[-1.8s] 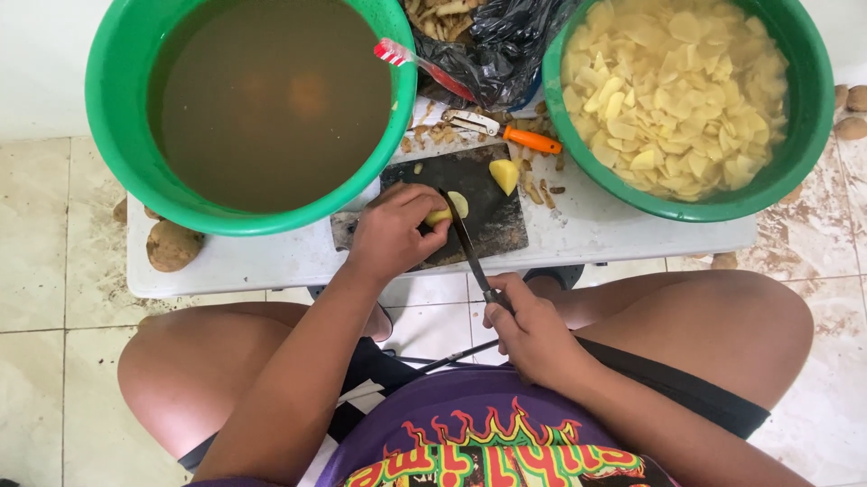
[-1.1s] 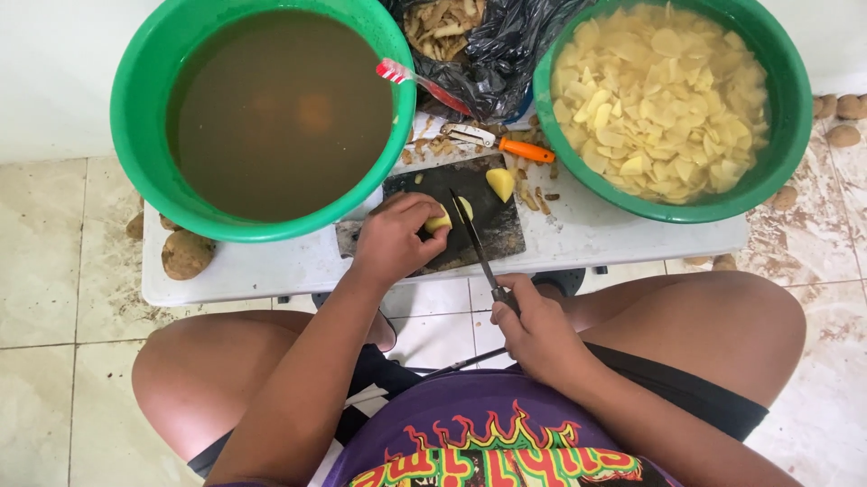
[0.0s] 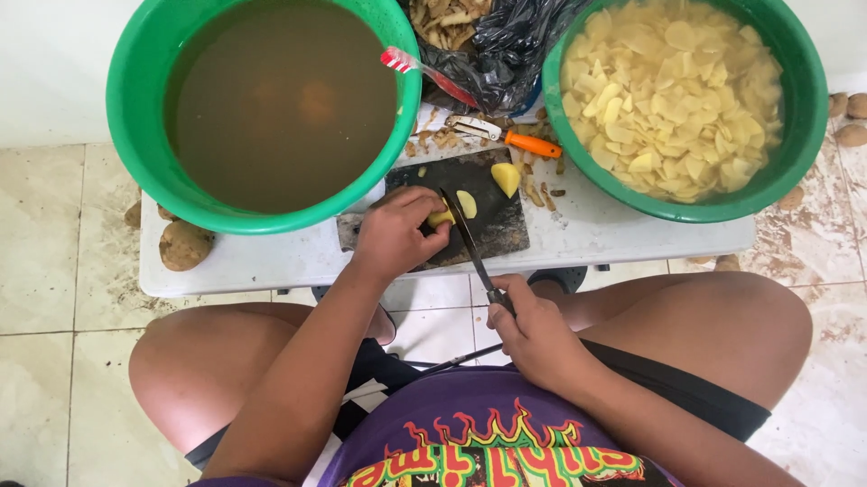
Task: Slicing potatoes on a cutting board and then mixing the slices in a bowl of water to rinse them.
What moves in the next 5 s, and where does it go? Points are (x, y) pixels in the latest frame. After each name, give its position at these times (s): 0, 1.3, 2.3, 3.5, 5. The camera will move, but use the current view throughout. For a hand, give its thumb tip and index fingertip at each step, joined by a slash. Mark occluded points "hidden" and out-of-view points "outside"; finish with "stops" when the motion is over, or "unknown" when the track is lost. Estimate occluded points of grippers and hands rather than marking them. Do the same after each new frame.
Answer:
kitchen knife with wooden handle: (482, 275) (490, 277) (497, 264) (482, 270) (486, 269)
left hand: (446, 220)/(442, 212) (446, 223)/(450, 210) (443, 221)/(464, 198) (445, 222)/(439, 212) (444, 218)/(441, 213)
right hand: (500, 306)/(492, 290) (496, 309)/(501, 287) (502, 302)/(501, 271) (499, 293)/(497, 282) (502, 298)/(499, 280)

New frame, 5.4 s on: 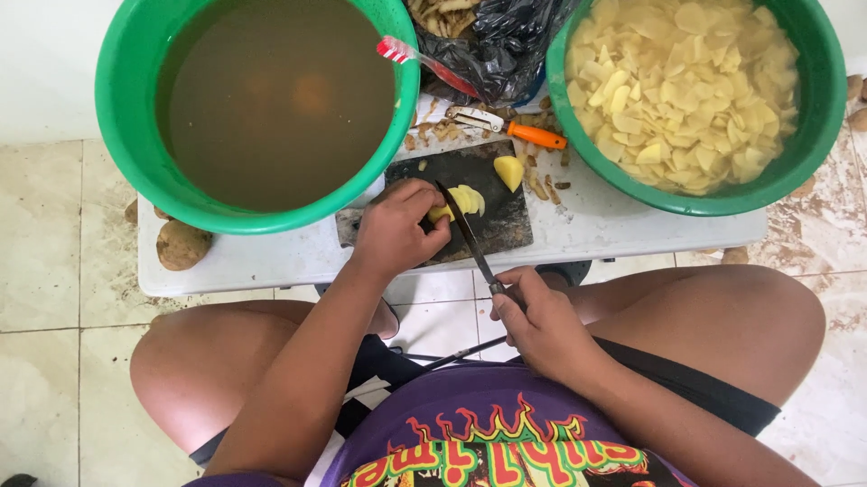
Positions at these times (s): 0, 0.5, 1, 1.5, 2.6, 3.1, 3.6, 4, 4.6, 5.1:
kitchen knife with wooden handle: (485, 268) (481, 272) (487, 274) (543, 271) (545, 232) (539, 235) (540, 237) (555, 226) (760, 137) (511, 215)
small stack of potato slices: (467, 200) (467, 200) (467, 200) (467, 200) (467, 200) (464, 204) (470, 203) (487, 182) (658, 77) hidden
left hand: (446, 214)/(442, 207) (446, 213)/(441, 209) (446, 215)/(442, 208) (455, 220)/(446, 200) (448, 219)/(449, 203) (448, 222)/(455, 206) (448, 224)/(455, 211) (446, 223)/(453, 191) (451, 225)/(448, 187) (441, 213)/(438, 183)
right hand: (503, 298)/(499, 281) (496, 300)/(494, 290) (498, 303)/(495, 290) (560, 306)/(556, 281) (576, 234)/(561, 222) (575, 237)/(554, 227) (577, 240)/(556, 230) (597, 236)/(576, 220) (782, 175)/(795, 136) (526, 227)/(530, 212)

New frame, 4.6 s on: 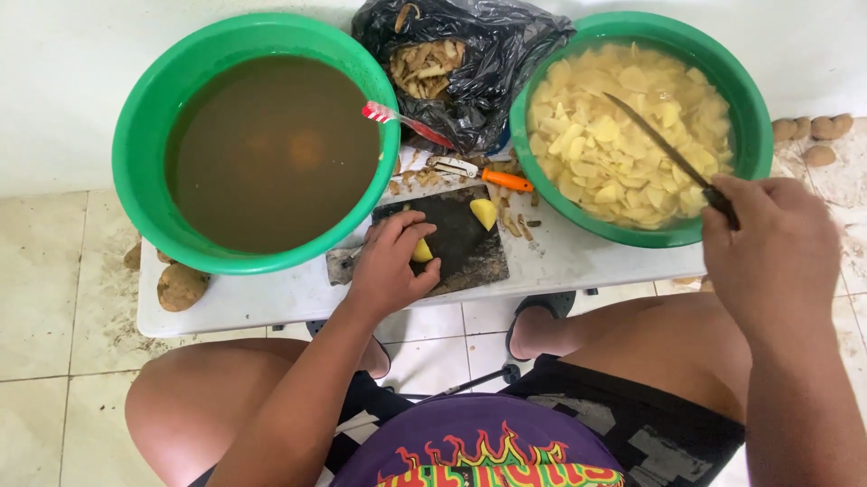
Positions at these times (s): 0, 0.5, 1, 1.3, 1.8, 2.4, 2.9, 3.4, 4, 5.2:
kitchen knife with wooden handle: (695, 179) (490, 250) stops
right hand: (716, 210)/(722, 177) (503, 262)/(506, 248) (560, 143)/(616, 96) (578, 135)/(612, 84) (661, 100)/(663, 80) (661, 106)/(672, 98) (683, 105)/(674, 82) (649, 131)/(635, 99) (637, 110)/(633, 76) (676, 105)/(673, 94)

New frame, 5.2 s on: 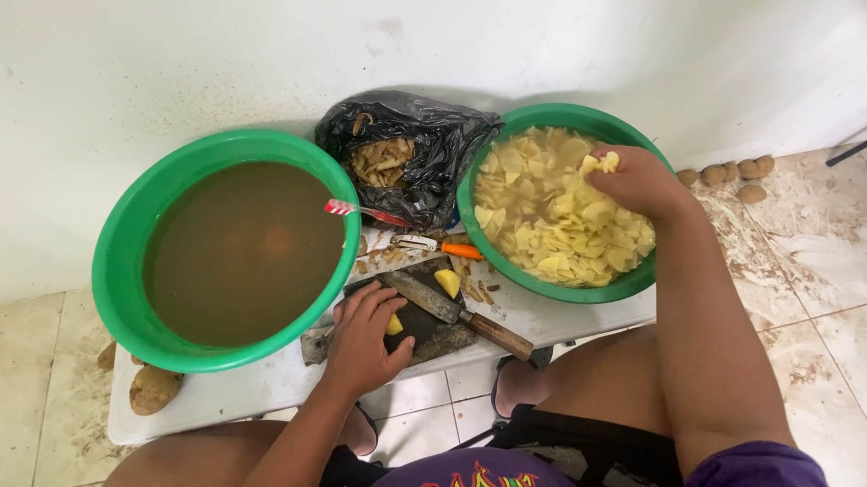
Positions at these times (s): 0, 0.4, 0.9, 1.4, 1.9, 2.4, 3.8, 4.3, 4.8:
left hand: (412, 338)/(405, 305) (452, 306)/(448, 281) (570, 223)/(530, 154) (566, 197)/(571, 144) (555, 184)/(571, 164) (554, 186)/(573, 162) (555, 193)/(561, 171) (562, 171)/(539, 136) (578, 200)/(570, 139)
right hand: (588, 182)/(586, 172) (596, 186)/(598, 177) (564, 208)/(590, 160) (564, 201)/(569, 156) (591, 190)/(598, 164) (598, 203)/(593, 170) (606, 173)/(599, 163) (586, 163)/(601, 142) (567, 192)/(575, 154)

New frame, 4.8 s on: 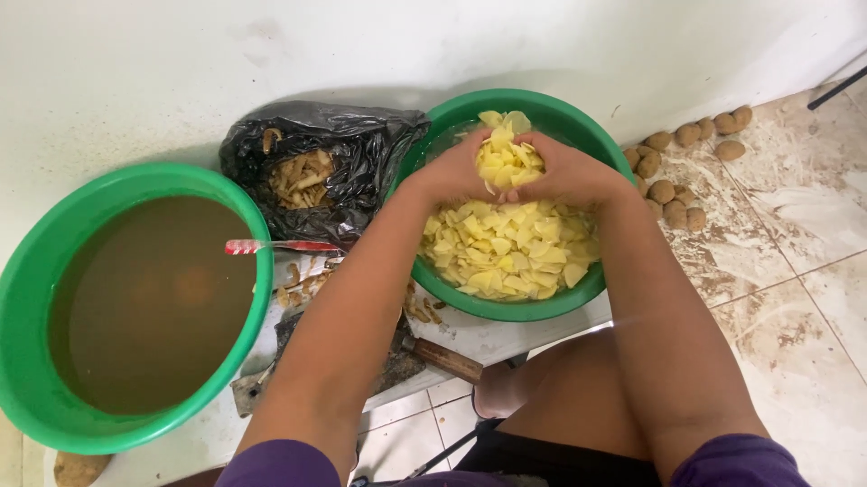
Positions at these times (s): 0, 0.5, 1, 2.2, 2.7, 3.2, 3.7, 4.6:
left hand: (514, 204)/(503, 132) (496, 197)/(507, 151) (482, 219)/(500, 179) (490, 181)/(486, 184) (479, 178)/(483, 165) (496, 197)/(495, 199) (501, 259)/(466, 186) (502, 195)/(514, 135)
right hand: (496, 200)/(507, 150) (526, 195)/(517, 163) (522, 198)/(516, 172) (526, 191)/(525, 159) (491, 192)/(489, 184) (534, 198)/(531, 200) (509, 242)/(536, 185) (517, 205)/(522, 155)

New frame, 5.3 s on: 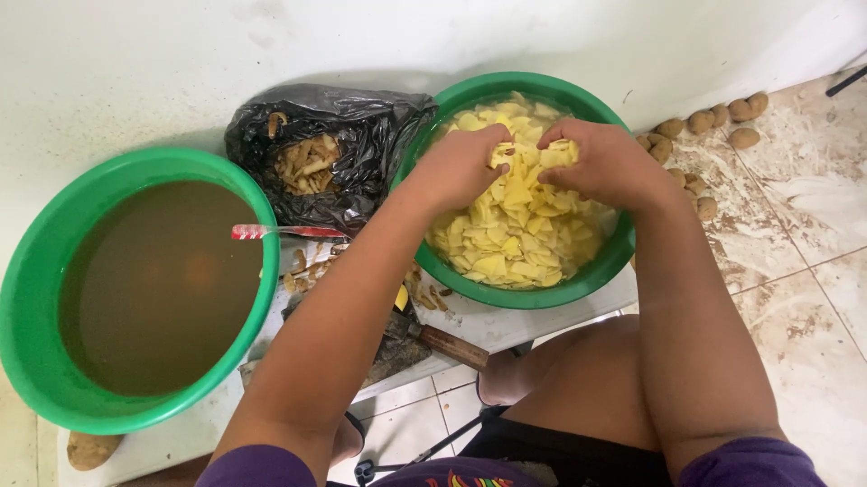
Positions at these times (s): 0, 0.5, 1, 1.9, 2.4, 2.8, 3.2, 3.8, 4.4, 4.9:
kitchen knife with wooden handle: (415, 329) (415, 329) (415, 329) (415, 329) (415, 329) (415, 329) (415, 329) (415, 329) (408, 343) (383, 377)
left hand: (509, 167)/(516, 148) (509, 174)/(521, 156) (499, 166)/(518, 138) (500, 202)/(501, 166) (507, 165)/(492, 149) (519, 177)/(478, 178) (467, 189)/(481, 130) (383, 262)/(380, 231) (340, 353)/(337, 344) (347, 346)/(342, 340)
right hand: (544, 173)/(542, 149) (537, 178)/(544, 150) (552, 136)/(545, 137) (538, 190)/(539, 159) (548, 154)/(563, 161) (535, 164)/(556, 172) (537, 179)/(550, 178) (454, 254)/(450, 243) (423, 390)/(428, 353) (386, 417)/(393, 385)

